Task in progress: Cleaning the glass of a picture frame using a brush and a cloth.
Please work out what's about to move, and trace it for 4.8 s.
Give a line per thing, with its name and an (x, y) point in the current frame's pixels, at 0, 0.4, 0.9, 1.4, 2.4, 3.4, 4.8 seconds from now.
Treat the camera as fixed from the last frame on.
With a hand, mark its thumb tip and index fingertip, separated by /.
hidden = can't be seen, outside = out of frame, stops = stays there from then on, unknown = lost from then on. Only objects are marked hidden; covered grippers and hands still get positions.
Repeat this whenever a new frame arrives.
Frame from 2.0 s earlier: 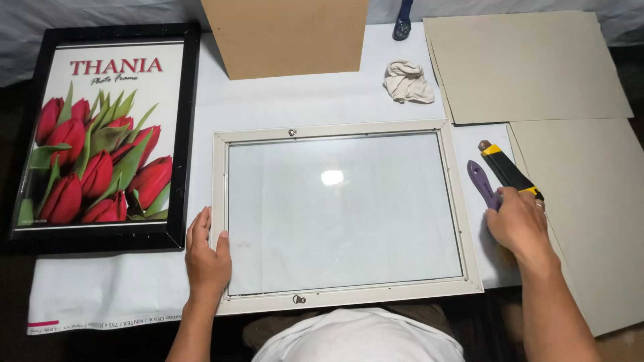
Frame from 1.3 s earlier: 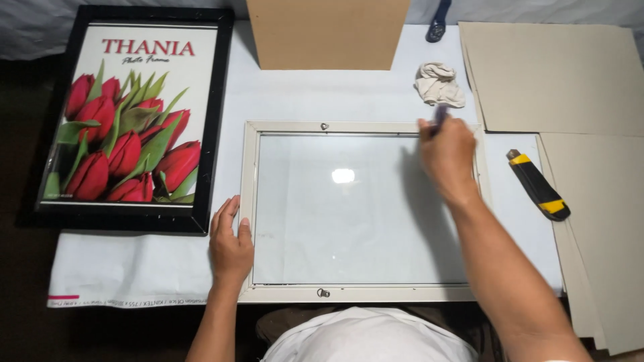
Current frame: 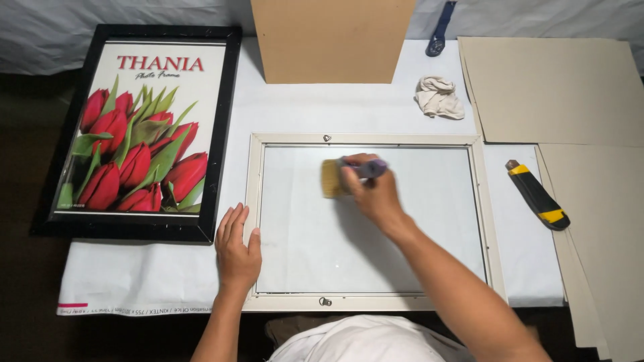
purple-handled paintbrush: (354, 172) (498, 156) (368, 171) (339, 149) (538, 299) (447, 159) (297, 228)
right hand: (345, 169)/(346, 161) (491, 154)/(488, 151) (358, 168)/(354, 162) (323, 145)/(322, 138) (530, 312)/(507, 304) (431, 163)/(429, 153) (283, 241)/(282, 229)

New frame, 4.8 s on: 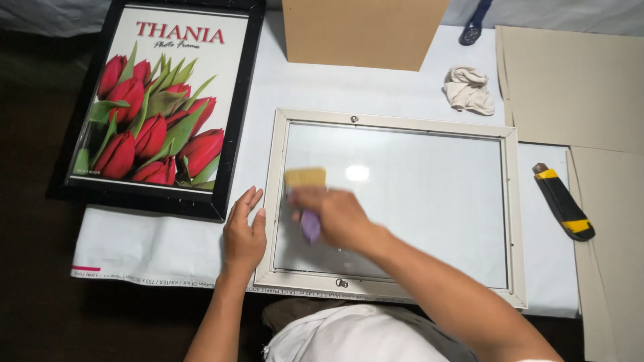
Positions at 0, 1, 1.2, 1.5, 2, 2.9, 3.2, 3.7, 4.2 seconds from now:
purple-handled paintbrush: (308, 206) (398, 241) (558, 263) (599, 210) (533, 152) (313, 127) (401, 135) (451, 191) (296, 98)
left hand: (260, 211)/(256, 191) (272, 248)/(265, 228) (280, 246)/(271, 226) (312, 196)/(302, 176) (436, 125)/(433, 104) (284, 133)/(279, 113) (280, 132)/(278, 114) (399, 203)/(406, 153) (305, 100)/(305, 82)
right hand: (293, 218)/(293, 206) (390, 240)/(383, 232) (539, 254)/(532, 249) (579, 196)/(576, 185) (522, 152)/(521, 162) (302, 123)/(308, 115) (395, 132)/(396, 123) (439, 192)/(434, 183) (379, 173)/(374, 145)

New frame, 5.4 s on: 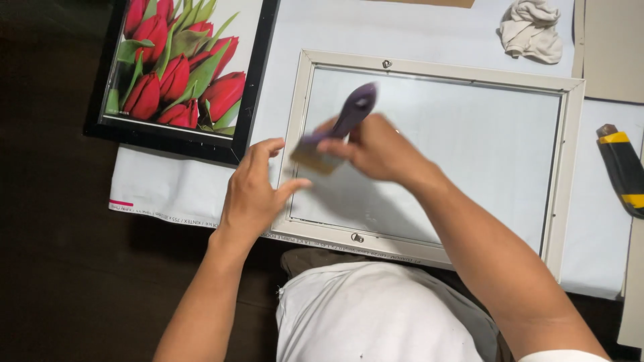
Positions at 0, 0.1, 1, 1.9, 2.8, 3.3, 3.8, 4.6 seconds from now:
purple-handled paintbrush: (335, 132) (358, 66) (548, 259) (488, 219) (593, 215) (397, 157) (402, 149) (634, 233)
left hand: (308, 185)/(280, 147) (278, 183)/(269, 164) (290, 212)/(286, 193) (282, 210)/(275, 191) (290, 209)/(285, 194) (311, 138)/(303, 120) (310, 136)/(303, 119) (315, 139)/(310, 120)
right hand: (317, 148)/(313, 132) (339, 74)/(339, 55) (537, 262)/(520, 255) (465, 215)/(461, 198) (578, 214)/(568, 196) (389, 152)/(385, 136) (388, 141)/(384, 124) (608, 221)/(642, 257)

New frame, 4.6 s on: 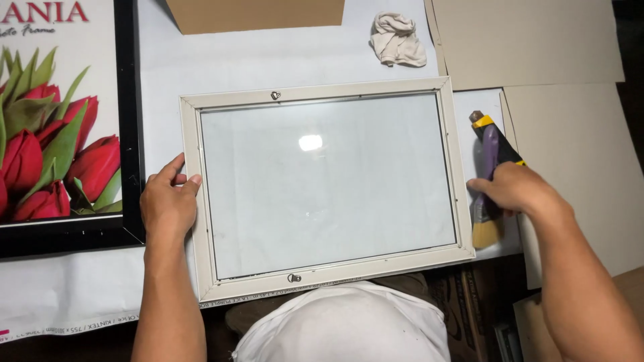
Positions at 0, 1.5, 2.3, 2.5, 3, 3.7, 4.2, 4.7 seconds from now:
white cleaning cloth: (397, 40) (419, 114) (208, 162) (214, 236) (268, 134) (296, 131) (311, 241) (319, 231)
left hand: (194, 177)/(182, 156) (190, 156)/(182, 144) (173, 158)/(176, 146) (176, 158)/(176, 146) (197, 156)/(175, 144) stops
right hand: (469, 182)/(497, 204) (417, 123)/(425, 121) (220, 167)/(206, 158) (229, 237)/(216, 233) (281, 141)/(268, 125) (322, 137)/(292, 121) (318, 233)/(308, 238) (336, 230)/(319, 229)

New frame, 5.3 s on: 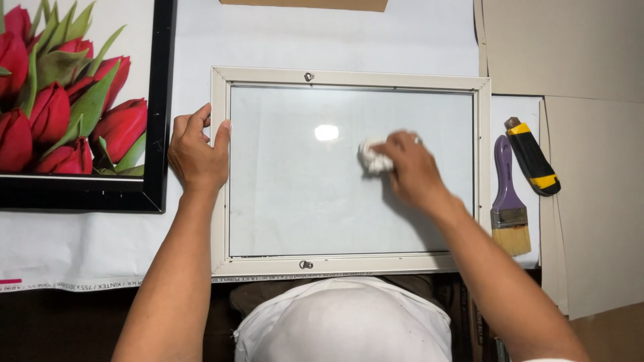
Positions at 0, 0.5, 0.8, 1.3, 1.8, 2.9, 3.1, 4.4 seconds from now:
white cleaning cloth: (374, 157) (337, 140) (234, 112) (466, 106) (457, 226) (472, 196) (368, 180) (276, 131)
right hand: (394, 167)/(376, 151) (341, 152)/(336, 127) (245, 123)/(241, 99) (473, 123)/(471, 100) (469, 246)/(459, 222) (465, 206)/(475, 193) (373, 194)/(373, 174) (288, 154)/(286, 128)

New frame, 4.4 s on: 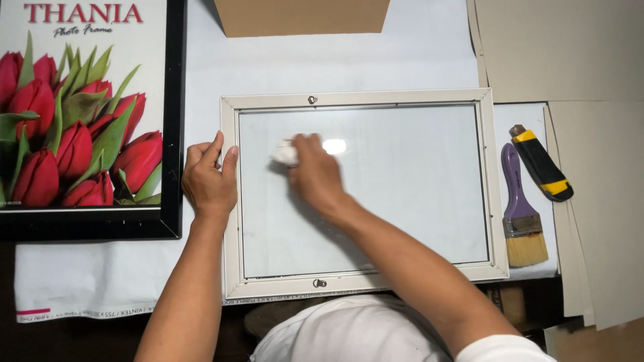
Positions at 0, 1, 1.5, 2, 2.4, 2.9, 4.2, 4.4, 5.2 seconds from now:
white cleaning cloth: (286, 154) (440, 151) (263, 135) (258, 282) (309, 200) (299, 198) (347, 124) (404, 123) (471, 184)
left hand: (234, 149)/(221, 133) (236, 149)/(222, 133) (223, 150)/(219, 135) (220, 153)/(217, 136) (284, 200)/(300, 183) (284, 207)/(296, 193) (347, 125)/(338, 123) (404, 127)/(394, 123) (469, 191)/(461, 186)
right hand: (298, 174)/(295, 150) (442, 166)/(445, 151) (283, 163)/(269, 127) (285, 273)/(257, 277) (323, 213)/(303, 193) (328, 233)/(322, 199) (485, 130)/(483, 118) (480, 132)/(482, 119) (468, 136)/(474, 119)

